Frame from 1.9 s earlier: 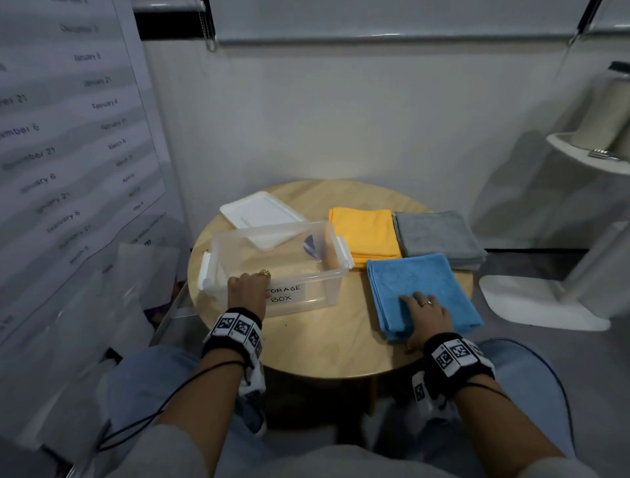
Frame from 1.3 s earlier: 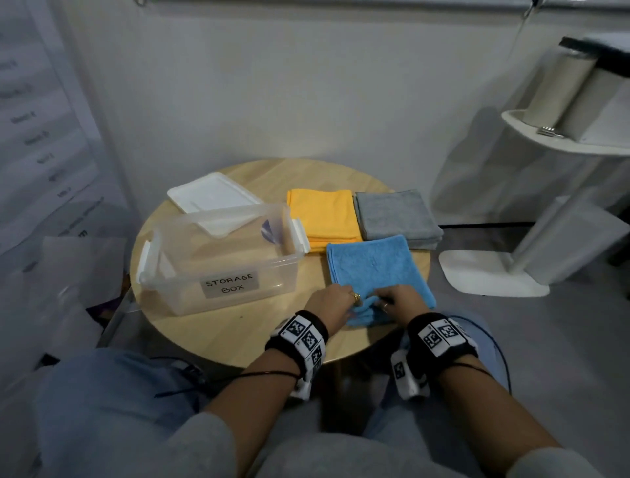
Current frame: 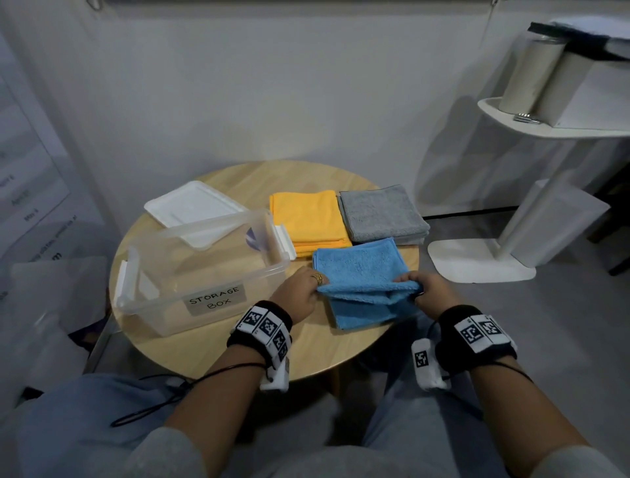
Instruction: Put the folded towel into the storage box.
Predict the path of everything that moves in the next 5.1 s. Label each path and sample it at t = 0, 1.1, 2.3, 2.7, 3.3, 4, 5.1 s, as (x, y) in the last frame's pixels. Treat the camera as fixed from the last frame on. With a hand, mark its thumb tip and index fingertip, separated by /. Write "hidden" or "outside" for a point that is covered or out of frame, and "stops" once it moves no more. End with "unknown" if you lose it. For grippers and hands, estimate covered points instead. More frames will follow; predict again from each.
blue microfiber towel: (364, 276) (364, 280) (371, 279) (368, 266) (367, 271) (364, 273) (248, 232)
left hand: (319, 288)/(329, 282) (332, 296)/(326, 295) (323, 296)/(328, 288) (329, 251)/(323, 252) (330, 255)/(335, 245) (356, 275)/(351, 255) (210, 191)/(189, 179)
right hand: (417, 299)/(396, 286) (399, 314)/(399, 302) (411, 316)/(410, 308) (405, 259)/(402, 262) (401, 262)/(406, 268) (374, 274)/(380, 259) (253, 225)/(253, 231)

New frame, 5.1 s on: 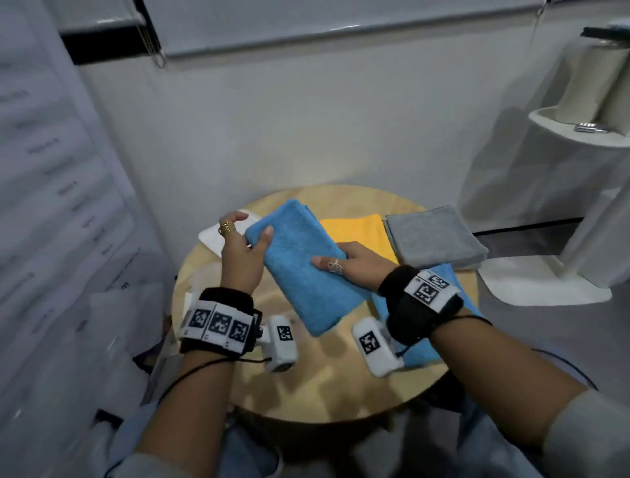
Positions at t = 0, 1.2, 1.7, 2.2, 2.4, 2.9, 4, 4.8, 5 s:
blue microfiber towel: (305, 266) (229, 298) (233, 314) (229, 295) (228, 305) (232, 318) (226, 309) (224, 310) (218, 314)
left hand: (269, 228)/(250, 218) (203, 299)/(205, 280) (202, 308)/(204, 277) (206, 290)/(193, 270) (220, 309)/(202, 274) (219, 325)/(208, 307) (250, 341)/(240, 323) (248, 341)/(235, 342) (245, 341)/(222, 346)
right hand: (313, 262)/(312, 267) (230, 313)/(207, 275) (228, 318)/(226, 323) (217, 300)/(201, 276) (230, 318)/(211, 292) (231, 327)/(225, 302) (248, 327)/(228, 322) (238, 310)/(227, 320) (240, 327)/(229, 327)

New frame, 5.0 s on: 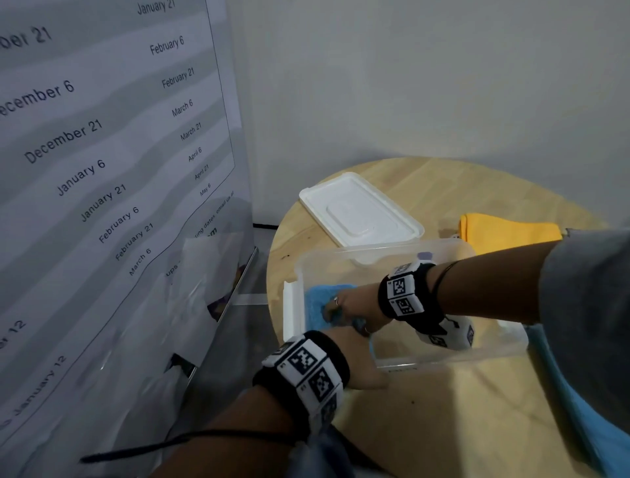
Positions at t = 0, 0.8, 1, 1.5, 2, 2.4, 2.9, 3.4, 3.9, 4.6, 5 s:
blue microfiber towel: (586, 419) (586, 419) (586, 419) (586, 419) (586, 419) outside outside (616, 375) (606, 370) outside (406, 308)
left hand: (386, 375)/(355, 372) (367, 374)/(355, 370) (373, 374)/(358, 361) (376, 380)/(354, 367) (511, 365)/(503, 307) outside outside/(616, 419) (570, 352)/(552, 321) (555, 330)/(539, 318) outside (364, 225)/(350, 211)
right hand: (357, 335)/(339, 327) (336, 320)/(367, 310) (338, 318)/(359, 316) (329, 302)/(354, 308) (562, 278)/(567, 293) outside outside outside outside outside/(609, 331) (425, 292)/(428, 238)

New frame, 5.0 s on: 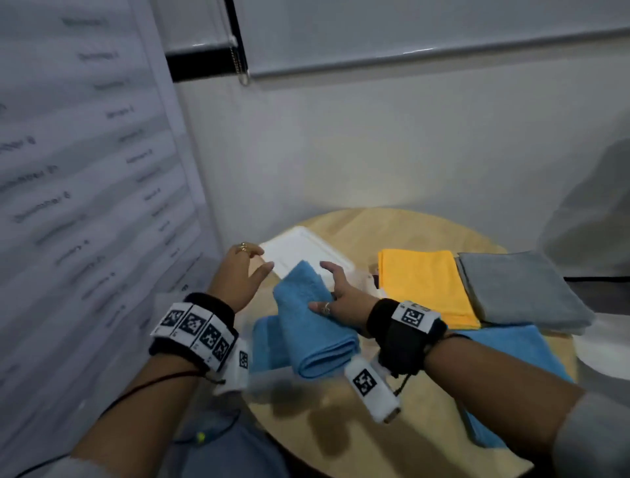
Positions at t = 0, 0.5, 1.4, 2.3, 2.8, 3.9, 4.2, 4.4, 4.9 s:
blue microfiber towel: (311, 323) (269, 328) (263, 333) (264, 334) (269, 345) stops
blue microfiber towel: (512, 365) (512, 365) (512, 365) (512, 365) (512, 365) (492, 371) (487, 370) (486, 370) (482, 369)
left hand: (269, 265)/(262, 256) (243, 331)/(248, 318) (295, 361)/(274, 357) (291, 356)/(272, 370) (423, 373)/(416, 359) (458, 358)/(447, 350) (445, 343)/(437, 354) (438, 342)/(432, 338) (473, 361)/(440, 365)
right hand: (311, 306)/(317, 269) (274, 332)/(262, 307) (271, 349)/(250, 338) (276, 351)/(248, 331) (472, 357)/(462, 349) (534, 373)/(537, 379) (533, 369)/(536, 380) (533, 363)/(538, 374) (533, 367)/(540, 355)

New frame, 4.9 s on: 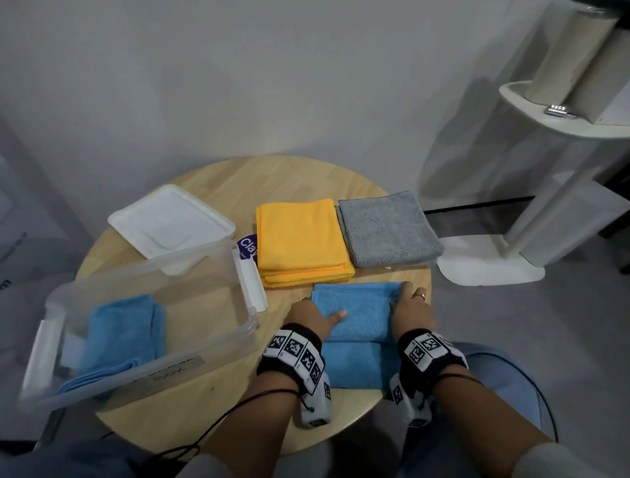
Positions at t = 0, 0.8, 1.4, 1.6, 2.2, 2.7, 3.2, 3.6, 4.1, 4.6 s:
blue microfiber towel: (358, 312) (133, 308) (92, 311) (87, 321) (122, 335) (103, 340) stops
blue microfiber towel: (359, 366) (359, 366) (359, 366) (359, 366) (359, 366) (359, 366) (359, 366) (363, 325) (357, 329) (349, 323)
left hand: (346, 310)/(318, 319) (73, 278)/(40, 245) (84, 360)/(97, 360) (77, 371)/(96, 380) (116, 438)/(109, 376) (107, 431)/(107, 376) (308, 384)/(312, 326) (347, 366)/(349, 352) (314, 324)/(313, 331) (304, 310)/(299, 308)
right hand: (398, 302)/(405, 291) (125, 295)/(146, 272) (106, 328)/(104, 334) (103, 309)/(116, 302) (127, 366)/(82, 340) (94, 340)/(87, 318) (350, 336)/(348, 318) (386, 375)/(377, 339) (391, 319)/(396, 333) (381, 294)/(383, 298)

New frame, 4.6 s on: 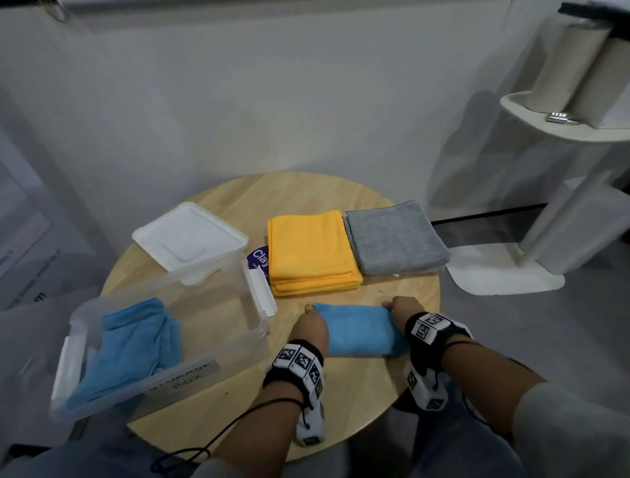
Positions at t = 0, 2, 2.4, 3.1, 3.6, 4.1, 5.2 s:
blue microfiber towel: (358, 330) (99, 338) (109, 348) (87, 358) (113, 350) (106, 357) (66, 364)
left hand: (314, 318)/(310, 316) (102, 415)/(108, 380) (131, 424)/(96, 421) (127, 424)/(130, 376) (143, 403)/(140, 396) (117, 388)/(111, 356) (217, 338)/(199, 296)
right hand: (390, 301)/(392, 305) (122, 332)/(130, 326) (134, 369)/(89, 332) (114, 360)/(84, 335) (147, 370)/(118, 354) (132, 329)/(86, 333) (267, 258)/(258, 258)

